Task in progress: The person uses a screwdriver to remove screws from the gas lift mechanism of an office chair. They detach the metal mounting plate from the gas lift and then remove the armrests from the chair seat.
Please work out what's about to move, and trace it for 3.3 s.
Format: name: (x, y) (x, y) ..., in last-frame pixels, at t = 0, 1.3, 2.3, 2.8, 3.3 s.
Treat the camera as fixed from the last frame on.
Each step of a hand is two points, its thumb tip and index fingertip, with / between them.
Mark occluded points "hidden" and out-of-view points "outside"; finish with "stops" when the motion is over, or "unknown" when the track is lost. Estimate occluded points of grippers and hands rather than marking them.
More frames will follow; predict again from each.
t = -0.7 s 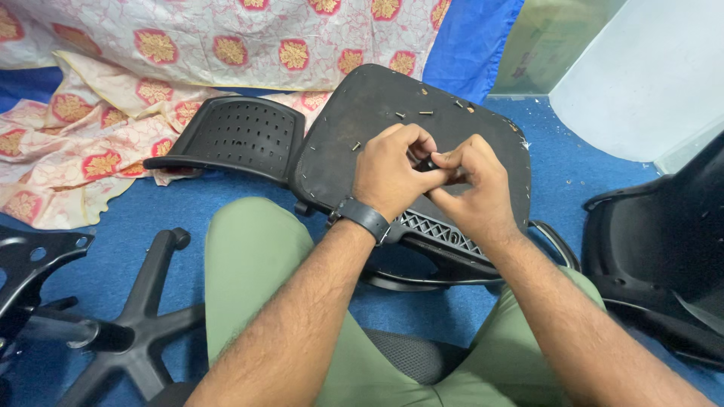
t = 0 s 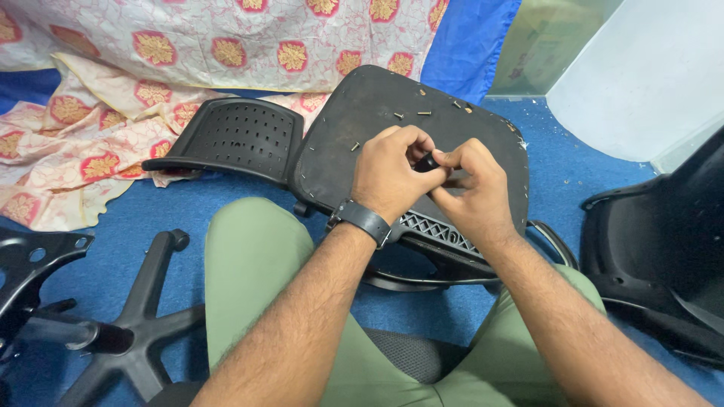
left hand: (442, 168)/(428, 152) (438, 169)/(431, 141) (442, 170)/(429, 135) (449, 175)/(432, 148) (440, 170)/(431, 149)
right hand: (429, 178)/(441, 163) (427, 181)/(438, 162) (428, 182)/(439, 160) (430, 180)/(440, 160) (607, 169)/(560, 197)

